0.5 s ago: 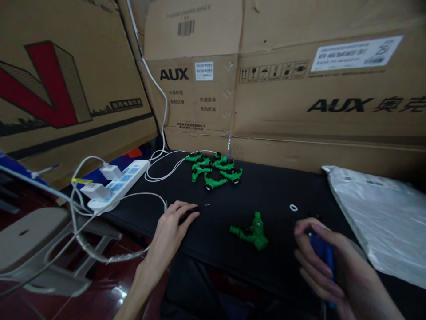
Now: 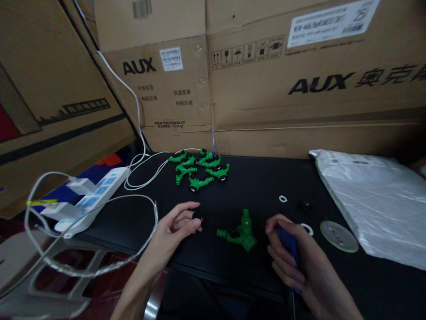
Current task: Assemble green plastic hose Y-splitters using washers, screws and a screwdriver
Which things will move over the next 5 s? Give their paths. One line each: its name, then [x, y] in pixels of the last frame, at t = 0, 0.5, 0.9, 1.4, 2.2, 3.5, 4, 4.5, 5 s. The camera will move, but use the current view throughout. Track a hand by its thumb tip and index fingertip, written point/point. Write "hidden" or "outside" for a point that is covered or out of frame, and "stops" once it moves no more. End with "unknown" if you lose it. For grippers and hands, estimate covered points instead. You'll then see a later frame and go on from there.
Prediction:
blue-handled screwdriver: [291, 262] [294, 266] [265, 260] [268, 260] [270, 260] [289, 268] [305, 269] [351, 147] [288, 147]
small black valve knob: [198, 216] [233, 211] [259, 223] [250, 225] [242, 223] [255, 232] [254, 238] [241, 232] [231, 228]
small metal screw: [193, 208] [193, 208] [193, 208] [193, 208] hidden [240, 215] hidden hidden hidden
left hand: [201, 219]/[199, 206] [221, 210]/[224, 203] [246, 222]/[252, 217] [240, 224]/[249, 222] [200, 209]/[201, 202] [237, 216]/[244, 209] [238, 220]/[247, 215] [239, 221]/[248, 219] [240, 222]/[245, 222]
right hand: [276, 216]/[270, 233] [254, 236]/[257, 244] [248, 241]/[246, 234] [250, 240]/[245, 231] [248, 240]/[246, 231] [255, 241]/[251, 238] [262, 237]/[257, 231] [330, 59]/[319, 95] [270, 81]/[265, 110]

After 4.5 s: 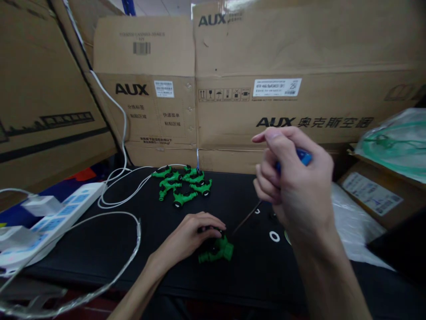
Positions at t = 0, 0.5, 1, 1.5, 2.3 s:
blue-handled screwdriver: [278, 174] [250, 172] [223, 182] [225, 178] [229, 177]
right hand: [264, 130]/[262, 145] [238, 132]/[236, 147] [221, 130]/[212, 153] [232, 135]/[221, 148] [228, 140]/[239, 146]

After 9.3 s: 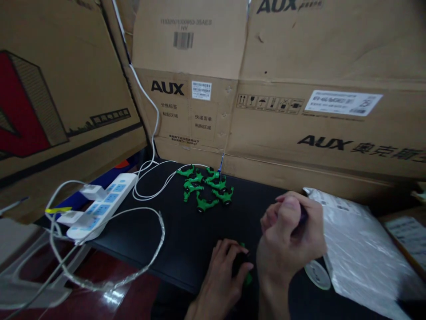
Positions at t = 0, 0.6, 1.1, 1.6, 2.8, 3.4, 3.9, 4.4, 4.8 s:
blue-handled screwdriver: [296, 222] [275, 214] [280, 217] [415, 286] [355, 276] stops
green plastic Y-splitter: [245, 267] [246, 268] [245, 268] [246, 269] [250, 257] [252, 245] [253, 219] [248, 213] [250, 214]
left hand: [245, 267]/[248, 255] [247, 264]/[247, 254] [241, 262]/[246, 253] [245, 260]/[252, 248] [275, 237]/[272, 233] [264, 226]/[258, 225] [264, 204]/[260, 203] [258, 203]/[256, 201] [258, 201]/[257, 202]
right hand: [288, 196]/[278, 203] [279, 197]/[270, 212] [272, 195]/[269, 203] [419, 305]/[409, 283] [258, 268]/[265, 257] [252, 255]/[258, 251] [263, 207]/[251, 205] [259, 205]/[248, 204] [257, 205]/[246, 204]

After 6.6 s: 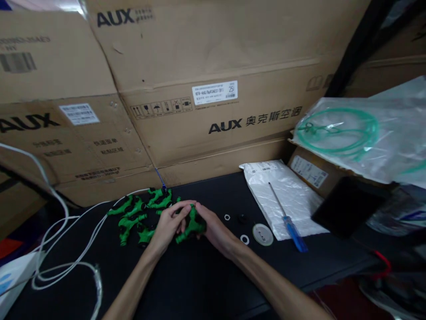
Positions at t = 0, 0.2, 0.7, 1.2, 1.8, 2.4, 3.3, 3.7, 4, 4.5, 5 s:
green plastic Y-splitter: [192, 227] [194, 243] [230, 273] [212, 285] [184, 247] [189, 248] [192, 246] [190, 248] [189, 245] [195, 263] [198, 269]
left hand: [192, 207]/[194, 206] [192, 204]/[199, 210] [230, 236]/[233, 235] [209, 232]/[209, 229] [165, 238]/[170, 233] [183, 228]/[187, 224] [186, 233]/[199, 226] [185, 236]/[197, 226] [184, 231]/[198, 226] [174, 224]/[179, 233] [202, 291]/[215, 259]
right hand: [194, 208]/[186, 214] [196, 241]/[195, 230] [236, 265]/[232, 246] [216, 298]/[204, 275] [177, 245]/[178, 242] [182, 232]/[176, 241] [186, 233]/[177, 239] [186, 235]/[177, 245] [186, 232]/[181, 245] [192, 267]/[180, 255] [248, 242]/[241, 239]

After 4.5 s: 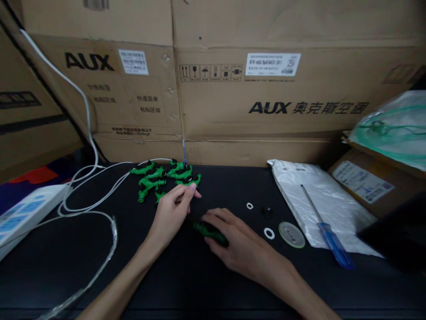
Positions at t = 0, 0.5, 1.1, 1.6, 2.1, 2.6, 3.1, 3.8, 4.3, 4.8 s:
green plastic Y-splitter: [212, 234] [214, 241] [212, 215] [206, 216] [207, 214] [208, 214] [208, 216] [209, 219] [203, 232] [194, 237]
large white washer: [269, 234] [267, 231] [221, 217] [215, 218] [216, 216] [216, 213] [215, 214] [214, 217] hidden hidden
black threaded collar: [267, 211] [267, 211] [267, 211] [267, 211] [267, 211] [267, 211] [255, 212] [229, 216] [215, 231] [208, 238]
left hand: [199, 185]/[200, 199] [216, 265]/[237, 236] [221, 227]/[226, 209] [214, 214]/[222, 212] [215, 213]/[221, 211] [213, 215]/[216, 210] unknown
right hand: [209, 237]/[197, 221] [271, 233]/[262, 229] [220, 215]/[226, 213] [217, 215]/[218, 208] [216, 215]/[222, 213] [212, 216]/[218, 213] [267, 213]/[263, 205] [237, 225]/[227, 211] [220, 237]/[209, 224] [236, 251]/[198, 225]

